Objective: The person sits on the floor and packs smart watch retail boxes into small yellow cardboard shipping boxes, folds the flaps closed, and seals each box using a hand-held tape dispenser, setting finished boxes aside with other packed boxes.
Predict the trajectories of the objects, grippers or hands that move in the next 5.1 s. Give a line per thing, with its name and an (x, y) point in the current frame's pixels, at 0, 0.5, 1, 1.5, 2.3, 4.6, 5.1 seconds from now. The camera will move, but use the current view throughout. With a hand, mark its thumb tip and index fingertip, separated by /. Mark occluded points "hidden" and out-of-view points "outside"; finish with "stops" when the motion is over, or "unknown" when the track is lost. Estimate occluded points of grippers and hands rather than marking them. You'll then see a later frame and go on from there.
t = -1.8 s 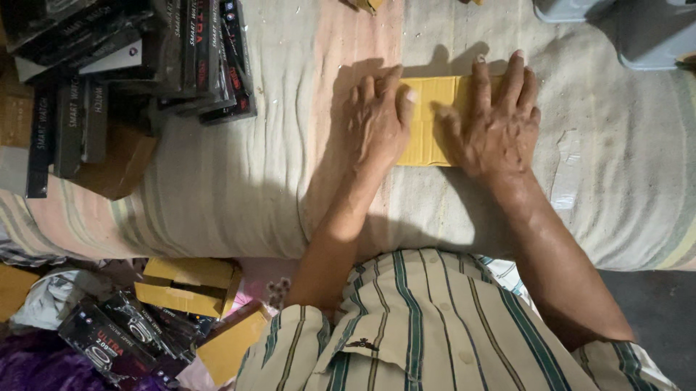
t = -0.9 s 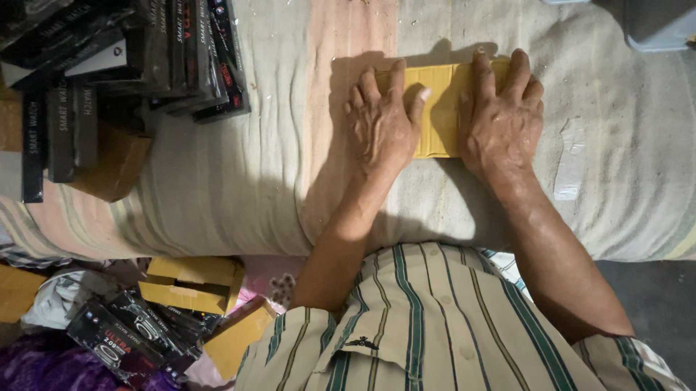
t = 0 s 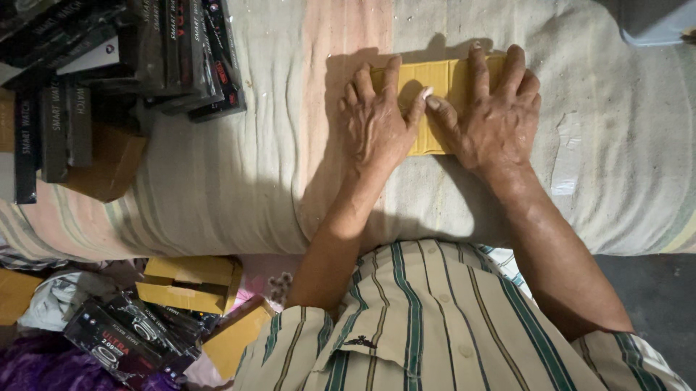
yellow cardboard shipping box: hidden hidden hidden hidden hidden (466, 79) (448, 102)
right hand: (442, 102)/(482, 52) (458, 91)/(480, 52) (450, 96)/(480, 49) (464, 94)/(527, 47) (335, 258)/(313, 244) outside/(530, 32) outside

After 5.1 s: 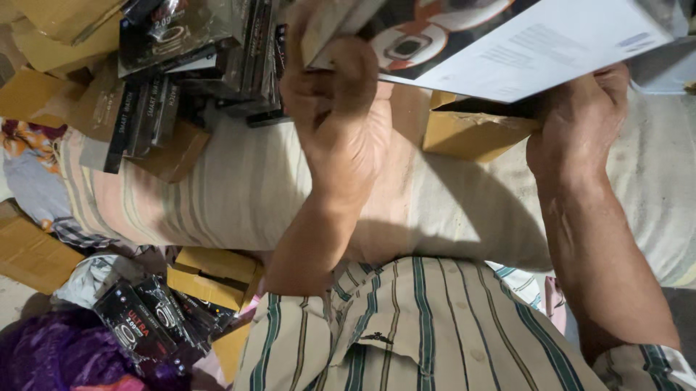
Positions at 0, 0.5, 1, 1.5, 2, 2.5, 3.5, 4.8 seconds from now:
yellow cardboard shipping box: (478, 128) (468, 130) (468, 133) (490, 116) (493, 115) (492, 114) (527, 124) (477, 154)
black and white smart watch box: (495, 41) (459, 42) (506, 58) (497, 100) hidden hidden hidden hidden
left hand: (355, 60)/(319, 12) (396, 63)/(360, 4) (460, 74)/(452, 6) (466, 100)/(440, 82) (456, 89)/(444, 70) (488, 126)/(483, 88) (571, 78)/(577, 31) (491, 101)/(487, 82)
right hand: (571, 50)/(573, 37) (542, 51)/(523, 51) (545, 59)/(523, 61) (547, 64)/(533, 55) (555, 137)/(519, 104) (495, 123)/(523, 95) outside (623, 37)/(633, 38)

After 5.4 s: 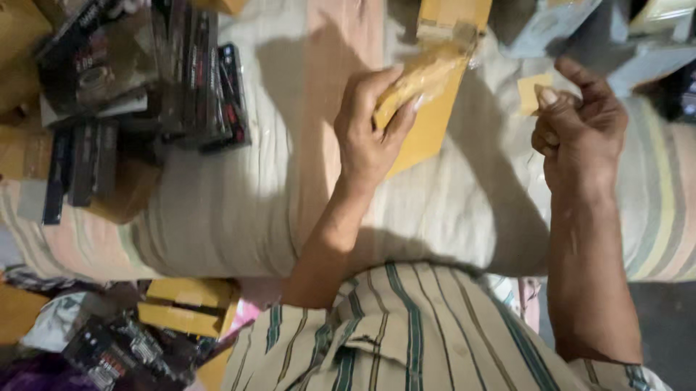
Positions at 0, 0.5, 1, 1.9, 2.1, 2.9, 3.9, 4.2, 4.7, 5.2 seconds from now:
yellow cardboard shipping box: (426, 109) (434, 116) (438, 111) (451, 118) (442, 125) (423, 129) (389, 124) (376, 123) (373, 116) (431, 139)
piece of brown tape: (534, 93) (453, 133) (449, 129) (451, 153) (439, 148) (429, 110) (368, 98) (353, 103) (349, 94) hidden
left hand: (415, 93)/(396, 63) (431, 125)/(409, 97) (434, 129)/(413, 98) (425, 160)/(448, 130) (418, 164)/(432, 117) (432, 108)/(433, 46) (359, 109)/(358, 53) (335, 136)/(335, 63) (343, 99)/(334, 48) (386, 117)/(379, 99)
right hand: (543, 96)/(558, 72) (471, 130)/(500, 83) (463, 122)/(500, 76) (452, 134)/(495, 75) (439, 140)/(477, 70) (426, 115)/(446, 52) (453, 143)/(455, 121) (443, 144)/(445, 126) (404, 119)/(401, 113) (481, 104)/(483, 127)

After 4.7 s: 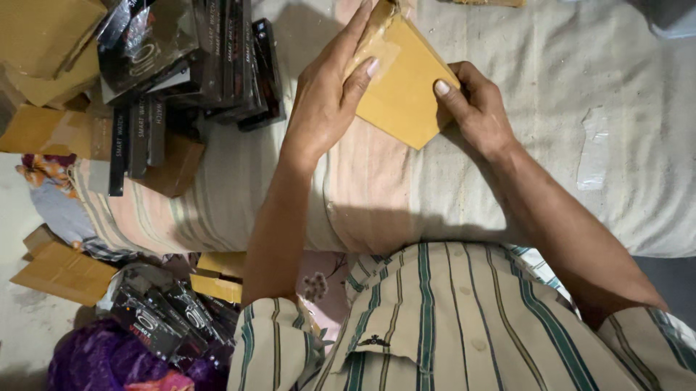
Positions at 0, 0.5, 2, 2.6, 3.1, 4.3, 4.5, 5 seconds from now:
yellow cardboard shipping box: (405, 81) (468, 105) (595, 97) (498, 109) (486, 116) (494, 120) (496, 123) (488, 120)
piece of brown tape: hidden hidden outside (579, 18) (458, 82) (438, 113) stops
left hand: (372, 63)/(362, 7) (419, 83)/(411, 65) (567, 42)/(578, 2) (438, 82)/(433, 61) (434, 103)/(413, 73) (439, 128)/(401, 87) (429, 124)/(407, 94) (424, 123)/(412, 92)
right hand: (438, 83)/(436, 78) (526, 61)/(529, 89) outside outside (470, 73)/(481, 55) (446, 112)/(478, 90) (447, 113)/(482, 87) (467, 133)/(469, 96)

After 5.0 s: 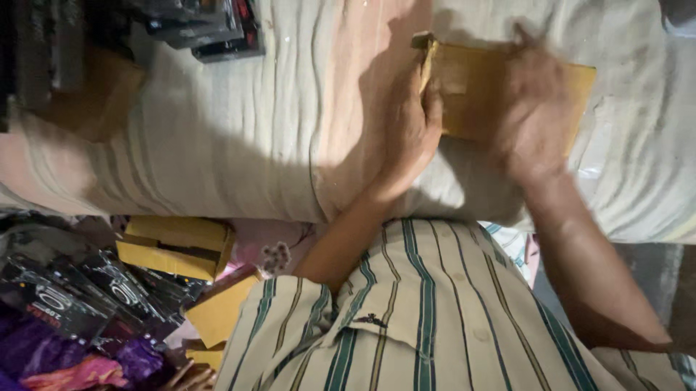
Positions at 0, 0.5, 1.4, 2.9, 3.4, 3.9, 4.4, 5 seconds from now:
yellow cardboard shipping box: (502, 96) (506, 105) (487, 102) (471, 90) (481, 97) (469, 102) (469, 102) (487, 89)
left hand: (431, 87)/(424, 48) (429, 81)/(423, 49) (427, 64)/(412, 49) (432, 56)/(424, 23) (446, 61)/(420, 29) (455, 79)/(427, 40) (451, 49)/(426, 42) (426, 85)/(438, 70)
right hand: (481, 107)/(493, 64) (398, 164)/(434, 64) (425, 141)/(473, 77) (441, 96)/(488, 43) (493, 89)/(531, 50) (478, 93)/(526, 57) (507, 79)/(517, 66) (533, 92)/(551, 73)

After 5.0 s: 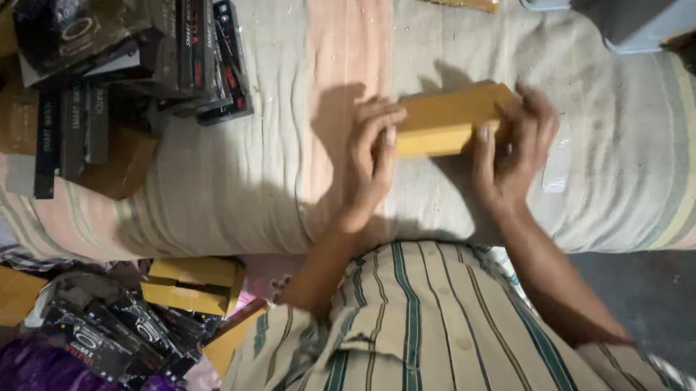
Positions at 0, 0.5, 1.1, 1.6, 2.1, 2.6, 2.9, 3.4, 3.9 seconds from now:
yellow cardboard shipping box: (465, 4) (465, 4) (465, 4) (465, 4) (465, 4) (465, 4) (465, 4) (465, 4) outside
left hand: (394, 123)/(404, 109) (402, 109)/(384, 75) (403, 102)/(375, 78) (411, 88)/(387, 87) (410, 107)/(386, 85) (407, 102)/(368, 85) (395, 98)/(354, 69) outside outside
right hand: (487, 121)/(502, 102) (444, 114)/(480, 72) (423, 124)/(482, 86) (460, 98)/(489, 88) (455, 118)/(487, 83) (488, 117)/(530, 74) (495, 120)/(532, 77) (312, 260)/(295, 250) (441, 109)/(438, 113)

